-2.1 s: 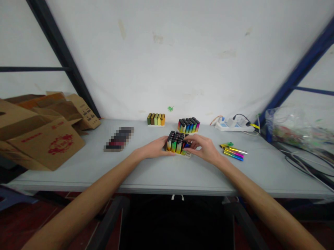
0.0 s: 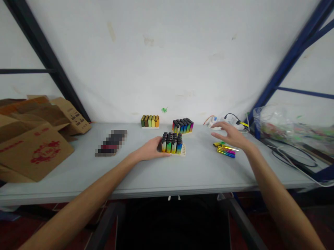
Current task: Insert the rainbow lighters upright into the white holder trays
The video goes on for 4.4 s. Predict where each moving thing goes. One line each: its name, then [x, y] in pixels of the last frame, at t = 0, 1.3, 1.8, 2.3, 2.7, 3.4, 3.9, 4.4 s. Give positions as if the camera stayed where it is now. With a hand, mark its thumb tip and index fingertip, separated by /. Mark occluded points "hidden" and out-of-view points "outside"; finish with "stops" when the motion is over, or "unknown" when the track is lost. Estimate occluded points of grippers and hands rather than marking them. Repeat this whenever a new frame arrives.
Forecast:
gold and silver lighter: [231, 148] [186, 139] [189, 128] [188, 133] [187, 136] [192, 135] [185, 135] [181, 142]
green rainbow lighter: [219, 144] [182, 139] [185, 140] stops
left hand: [171, 155]/[168, 142] [166, 155]/[163, 140] stops
right hand: [213, 136]/[211, 130] [181, 142]/[179, 141] [191, 130]/[187, 130] unknown

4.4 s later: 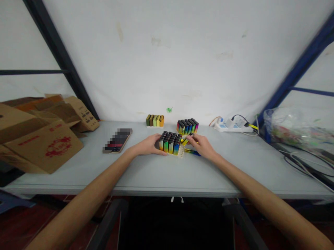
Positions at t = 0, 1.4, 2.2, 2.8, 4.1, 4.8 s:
blue rainbow lighter: [192, 151] [199, 133] [199, 135] [199, 137] [185, 140] [184, 141]
right hand: [187, 137]/[189, 143] [193, 137]/[194, 131] unknown

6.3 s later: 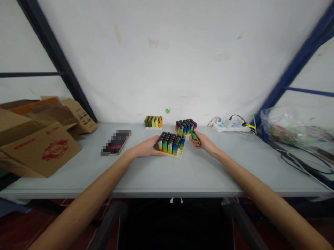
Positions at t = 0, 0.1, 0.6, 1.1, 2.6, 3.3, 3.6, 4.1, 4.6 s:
green rainbow lighter: [195, 138] [194, 139] [198, 134] [199, 136] [182, 145] stops
magenta rainbow lighter: hidden hidden [198, 145] [198, 145] hidden [200, 138] [199, 140] [196, 138] [199, 135]
right hand: [194, 130]/[191, 140] [191, 133]/[191, 140] [192, 132]/[198, 141] [195, 136]/[200, 142] [186, 144]/[192, 148] [196, 139]/[195, 139] [192, 141]/[194, 139] [192, 136]/[192, 141] [192, 135]/[200, 143]

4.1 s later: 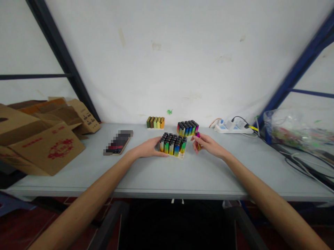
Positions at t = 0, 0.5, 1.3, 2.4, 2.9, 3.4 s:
magenta rainbow lighter: [197, 140] [200, 137] [199, 136] [185, 149] [187, 146] [187, 146]
right hand: [194, 138]/[193, 143] [194, 136]/[201, 145] [193, 134]/[198, 143] [183, 150]/[189, 154] [181, 156]/[187, 156] [180, 154]/[183, 130]

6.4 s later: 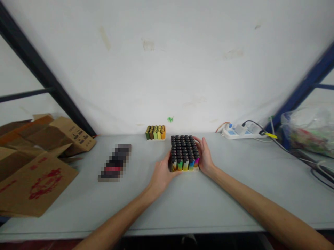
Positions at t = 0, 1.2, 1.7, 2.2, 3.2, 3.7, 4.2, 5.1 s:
left hand: [181, 173]/[175, 148] [178, 175]/[173, 150] [184, 177]/[170, 144] [184, 171]/[171, 142] [183, 173]/[173, 138] [159, 144]/[151, 152] [163, 146]/[153, 154] [168, 149]/[162, 157]
right hand: [202, 137]/[192, 138] [201, 140]/[194, 138] [198, 141]/[193, 138] [199, 141]/[193, 136] [196, 146]/[189, 138] [201, 139]/[208, 149] [198, 142]/[207, 150] [206, 151]/[207, 151]

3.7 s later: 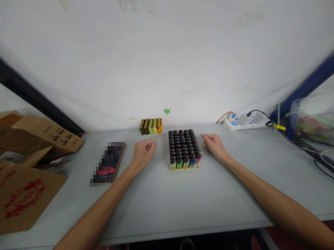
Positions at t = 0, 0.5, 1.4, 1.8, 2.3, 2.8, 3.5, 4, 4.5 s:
left hand: [156, 141]/[147, 151] [160, 143]/[150, 152] [166, 146]/[160, 155] [167, 148]/[161, 157] stops
right hand: [201, 133]/[209, 143] [199, 136]/[208, 144] [207, 145]/[208, 146] [207, 145]/[207, 146] [206, 145]/[205, 148] stops

